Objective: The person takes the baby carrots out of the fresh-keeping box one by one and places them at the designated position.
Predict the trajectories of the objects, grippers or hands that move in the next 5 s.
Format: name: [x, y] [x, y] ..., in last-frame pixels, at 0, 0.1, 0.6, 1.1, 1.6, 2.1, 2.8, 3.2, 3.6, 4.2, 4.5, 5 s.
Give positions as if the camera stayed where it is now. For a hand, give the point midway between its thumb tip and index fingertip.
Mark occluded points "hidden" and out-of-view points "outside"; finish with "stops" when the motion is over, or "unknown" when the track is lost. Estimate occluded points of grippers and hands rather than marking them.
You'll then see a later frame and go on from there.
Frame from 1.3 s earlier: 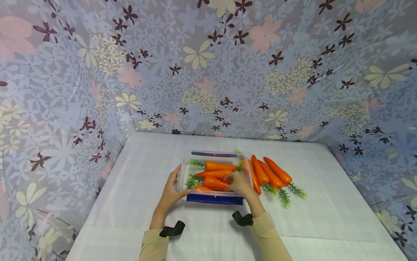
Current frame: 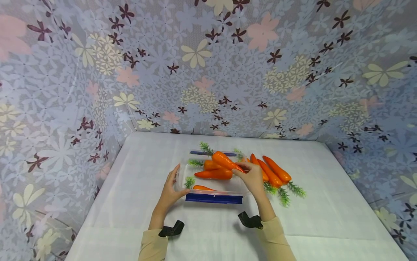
orange toy carrot with green leaves: [227, 162] [230, 160] [246, 157] [263, 157] [272, 161] [276, 166] [278, 171] [278, 175] [278, 177] [279, 180] stops
right hand: [238, 166] [241, 165] [257, 161] [272, 160] [282, 165] [286, 170] [288, 176] [288, 180] [288, 180] [272, 164] [255, 162] [237, 162]

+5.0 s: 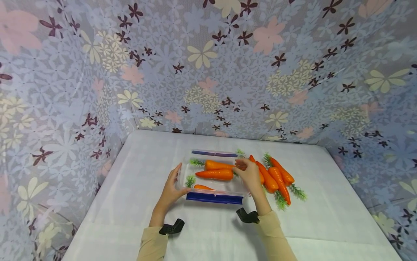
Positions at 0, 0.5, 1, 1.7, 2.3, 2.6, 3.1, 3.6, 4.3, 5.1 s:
red-orange toy carrot with green leaves: [216, 175] [216, 175] [216, 175] [216, 177] [214, 175] [213, 170] [219, 164] [237, 157] [274, 157] [294, 169]
right hand: [238, 163] [231, 166] [230, 170] [230, 177] [227, 175] [226, 171] [231, 167] [248, 162] [283, 164] [303, 176]

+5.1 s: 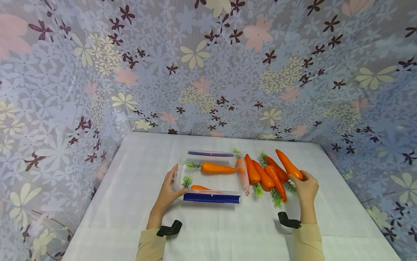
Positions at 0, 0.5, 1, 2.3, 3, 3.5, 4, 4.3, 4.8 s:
red-orange toy carrot with green leaves: [289, 165] [293, 171] [293, 176] stops
right hand: [299, 172] [303, 178] [303, 181] [286, 164] [253, 155] [240, 155] [233, 156] [227, 159] [222, 164]

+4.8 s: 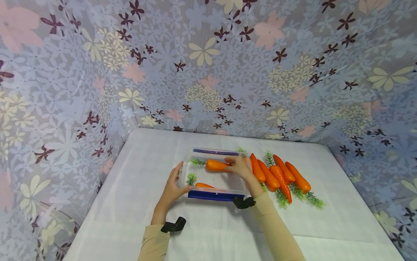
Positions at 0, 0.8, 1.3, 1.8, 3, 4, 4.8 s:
light orange toy carrot with green leaves: [222, 167] [222, 169] [218, 167] [221, 165] [258, 155] [292, 162] [307, 171]
right hand: [227, 162] [233, 171] [230, 167] [233, 167] [269, 160] [303, 169] [317, 179]

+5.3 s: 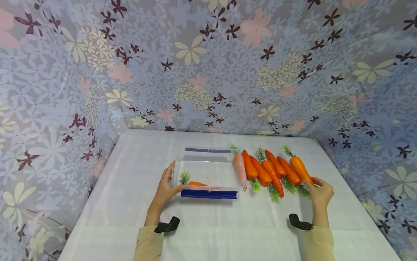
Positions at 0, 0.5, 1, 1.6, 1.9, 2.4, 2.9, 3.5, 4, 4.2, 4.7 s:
right hand: [312, 179] [311, 182] [314, 181] [291, 166] [271, 162] [252, 159] [232, 162] [211, 171] [210, 178] [211, 181] [212, 184]

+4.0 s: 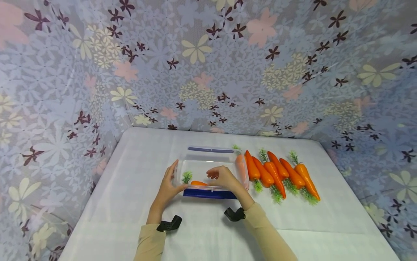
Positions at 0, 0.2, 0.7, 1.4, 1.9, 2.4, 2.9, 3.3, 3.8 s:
orange toy carrot with green leaves: [203, 184] [203, 184] [204, 184] [206, 181] [208, 172] [222, 166] [248, 165] [263, 174] [272, 186]
right hand: [213, 178] [213, 180] [214, 184] [213, 181] [216, 171] [230, 165] [255, 165] [269, 173] [279, 186]

